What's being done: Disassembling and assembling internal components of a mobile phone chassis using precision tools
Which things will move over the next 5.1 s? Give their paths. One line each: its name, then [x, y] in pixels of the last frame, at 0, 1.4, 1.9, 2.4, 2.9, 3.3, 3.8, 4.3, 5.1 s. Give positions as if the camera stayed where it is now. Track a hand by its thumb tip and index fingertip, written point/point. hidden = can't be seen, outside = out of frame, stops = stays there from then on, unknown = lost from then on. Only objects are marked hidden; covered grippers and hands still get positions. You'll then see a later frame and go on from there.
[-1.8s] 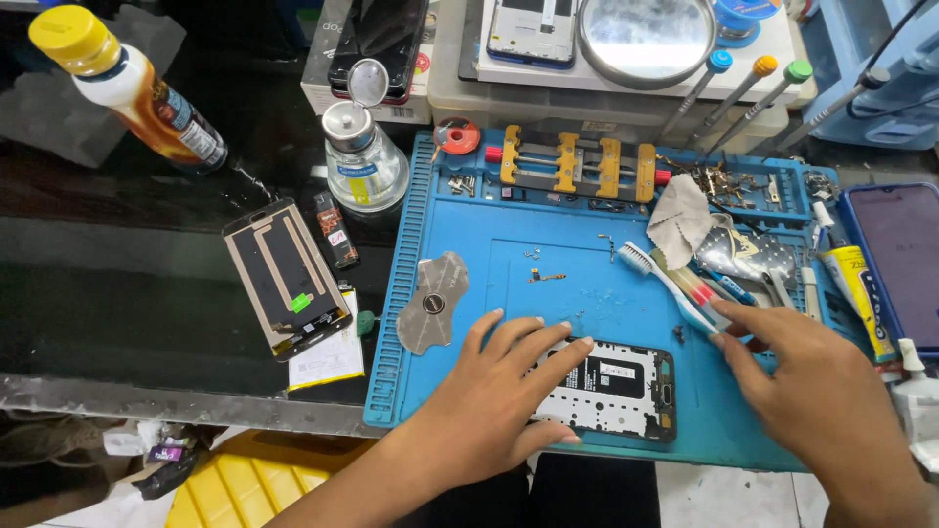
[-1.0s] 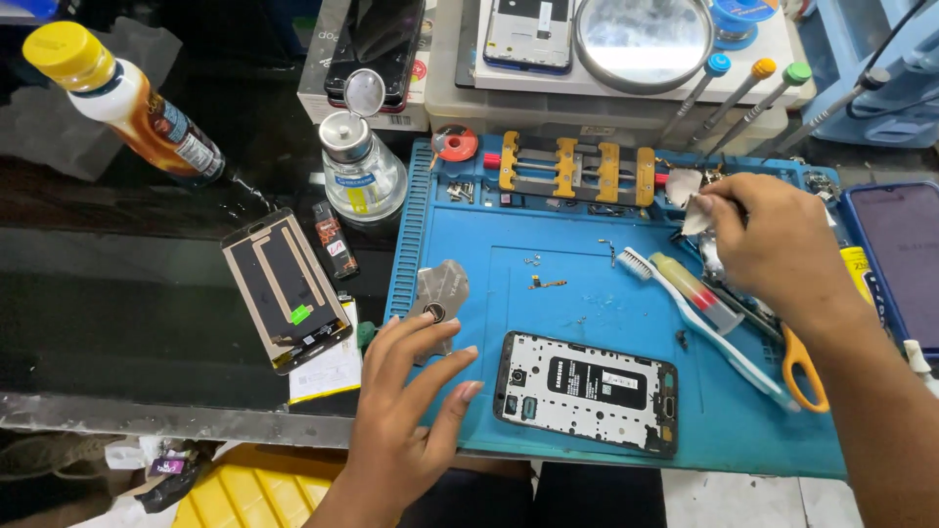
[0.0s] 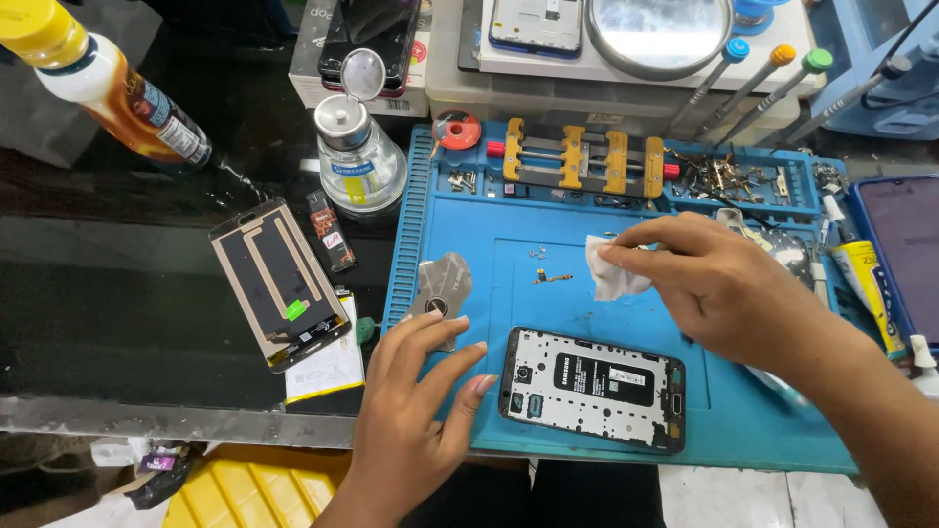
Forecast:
grey-white cleaning cloth: [612, 270] [651, 319] [689, 312] [642, 230] hidden hidden hidden hidden hidden
left hand: [484, 377]/[482, 348] [463, 363]/[465, 341] [587, 343]/[598, 289] [596, 267]/[649, 232] [509, 216]/[559, 198] [498, 213]/[542, 200] [497, 204]/[547, 201] [491, 203]/[544, 201] [499, 210]/[539, 206]
right hand: [659, 270]/[602, 253] [707, 343]/[649, 322] [720, 324]/[696, 332] [664, 241]/[643, 208] [642, 304]/[608, 289] [597, 320]/[596, 312] [594, 321]/[593, 317] [597, 310]/[594, 310] [620, 214]/[614, 224]

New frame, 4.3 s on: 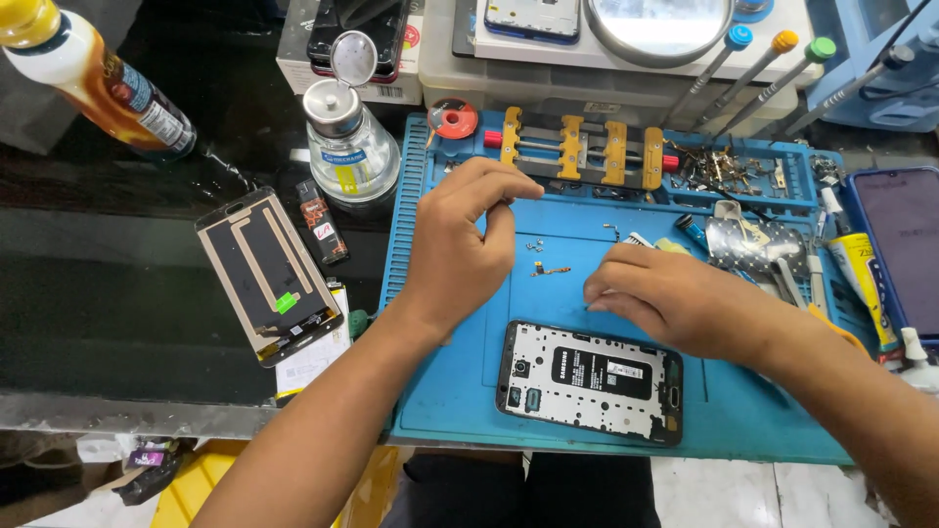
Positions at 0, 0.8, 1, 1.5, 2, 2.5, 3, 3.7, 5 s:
grey-white cleaning cloth: hidden hidden hidden [639, 221] [686, 212] [772, 200] [760, 205] [742, 212] [703, 199]
left hand: [492, 193]/[547, 192] [500, 201]/[541, 197] [498, 201]/[539, 197] [499, 203]/[542, 199] [500, 207]/[541, 201] [503, 208]/[544, 203] [503, 205]/[542, 204] [503, 208]/[544, 203] [564, 216]/[548, 209]
right hand: [597, 304]/[594, 303] [620, 206]/[614, 216] [613, 205]/[597, 218] [618, 197]/[588, 201] [652, 196]/[609, 192] [743, 176]/[724, 173] [729, 208]/[660, 202] [756, 193]/[711, 151] [688, 252]/[696, 271]

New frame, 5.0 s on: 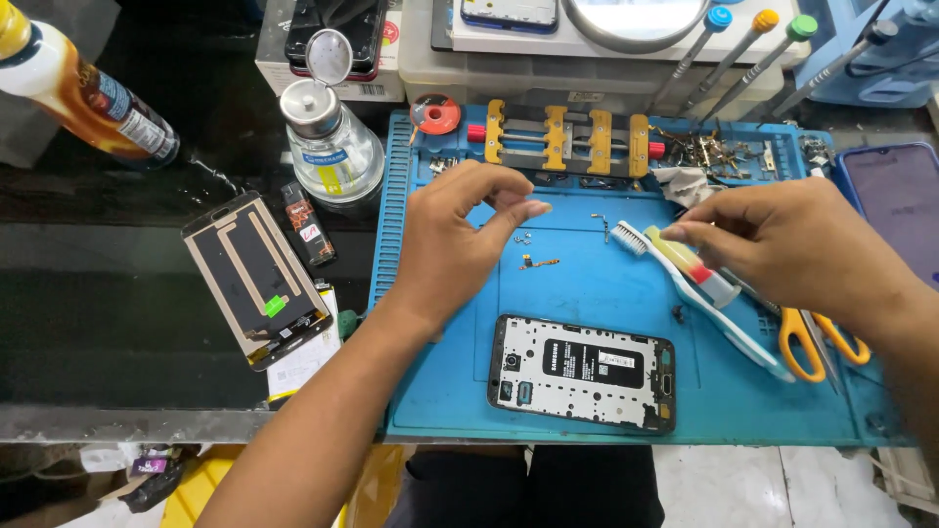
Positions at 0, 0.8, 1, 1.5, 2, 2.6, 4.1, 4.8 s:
small orange flex cable: [538, 263] [538, 263] [538, 263] [541, 261] [588, 227] [591, 215] hidden hidden
left hand: [547, 206]/[529, 199] [516, 174]/[509, 211] [522, 176]/[511, 207] [493, 154]/[506, 173] [499, 161]/[510, 179] [502, 161]/[513, 180] [504, 168]/[504, 187] [501, 169]/[507, 181]
right hand: [676, 237]/[685, 256] [703, 320]/[699, 266] [689, 309]/[690, 269] [563, 262]/[570, 264] [608, 229]/[612, 213] [605, 214]/[607, 219] [760, 150]/[781, 158] [788, 262]/[782, 247]

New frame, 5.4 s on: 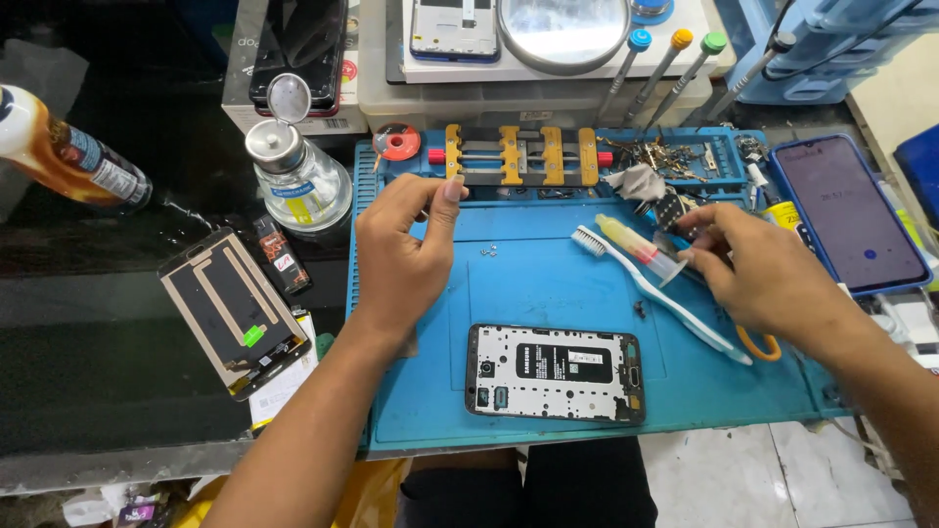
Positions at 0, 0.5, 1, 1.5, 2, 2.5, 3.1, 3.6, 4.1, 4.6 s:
blue precision screwdriver: [695, 239] [729, 202] [659, 237] [684, 244] [833, 197] [605, 137] [561, 179] [551, 178] [568, 169] [700, 188]
black polka-dot pouch: [673, 210] [683, 162] [696, 172] stops
left hand: [454, 185]/[464, 199] [454, 184]/[464, 198] [454, 179]/[472, 194] [456, 186]/[466, 200] [446, 159]/[461, 154] [434, 227]/[505, 215] [444, 248]/[501, 251] [467, 226]/[460, 220] [461, 188]/[455, 188] [428, 156]/[429, 159]
right hand: [687, 257]/[679, 230] [678, 228]/[686, 213] [662, 249]/[651, 220] [672, 255]/[676, 223] [811, 201]/[797, 194] [573, 162]/[655, 56] [531, 205]/[583, 113] [524, 199]/[575, 118] [540, 193]/[593, 103] [651, 206]/[660, 184]

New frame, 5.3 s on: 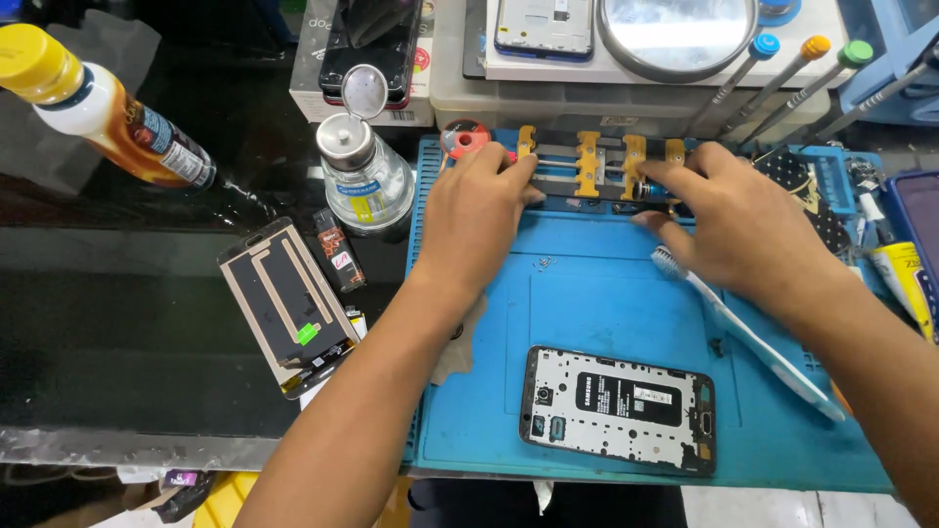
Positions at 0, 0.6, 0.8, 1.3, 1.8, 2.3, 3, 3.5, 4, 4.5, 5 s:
blue precision screwdriver: [653, 191] [655, 192] [664, 194] [644, 244] [637, 239] [643, 320] [608, 241] [675, 275] [672, 213] [663, 221] [650, 220]
small black camera module: hidden hidden hidden [622, 204] [622, 203] [615, 328] stops
small square camera module: hidden [593, 201] [593, 201] [593, 201] [593, 201] [593, 201] [596, 207] [627, 322] stops
left hand: [528, 190]/[524, 164] [530, 173]/[524, 156] [527, 172]/[518, 176] [541, 163]/[531, 152] stops
right hand: [645, 222]/[647, 163] [671, 199]/[645, 163] [673, 201]/[652, 163] [663, 240]/[633, 191] [640, 232]/[637, 199] [645, 331]/[616, 325] [612, 222]/[608, 202] [652, 284]/[629, 282] [647, 220]/[653, 207] [641, 232]/[638, 207] [662, 239]/[646, 207]

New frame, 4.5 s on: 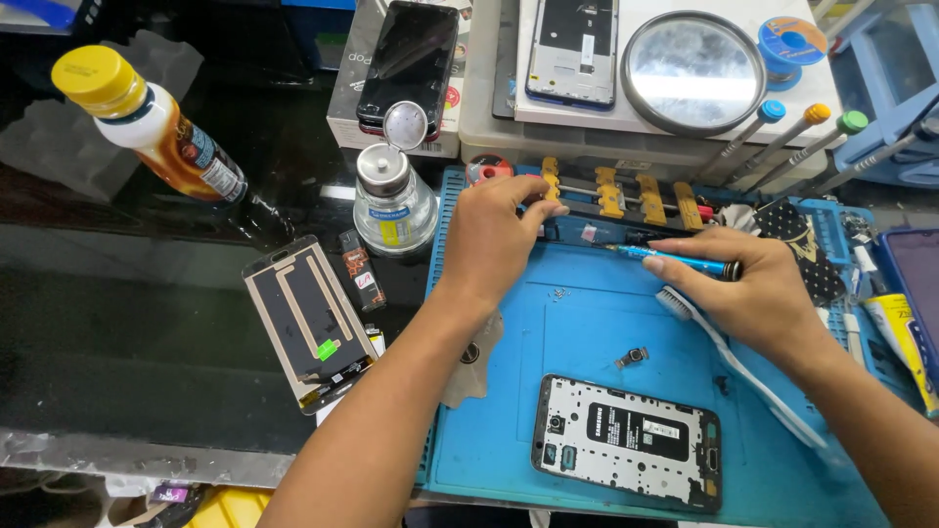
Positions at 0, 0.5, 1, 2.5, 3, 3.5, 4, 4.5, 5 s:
blue precision screwdriver: [675, 261] [661, 258] [664, 254] [705, 323] [710, 281] [626, 248] [611, 234] [612, 237] [603, 236]
left hand: [559, 204]/[551, 195] [559, 204]/[552, 198] [559, 205]/[552, 203] [599, 336]/[611, 352] [576, 269]/[587, 214] [539, 206]/[552, 195] [543, 211]/[550, 194] stops
right hand: [654, 269]/[651, 246] [673, 278]/[658, 246] [677, 270]/[665, 240] [739, 343]/[713, 316] [733, 303]/[718, 270] [655, 267]/[642, 241] [646, 245]/[624, 228] [648, 244]/[630, 226] [634, 259]/[624, 229]

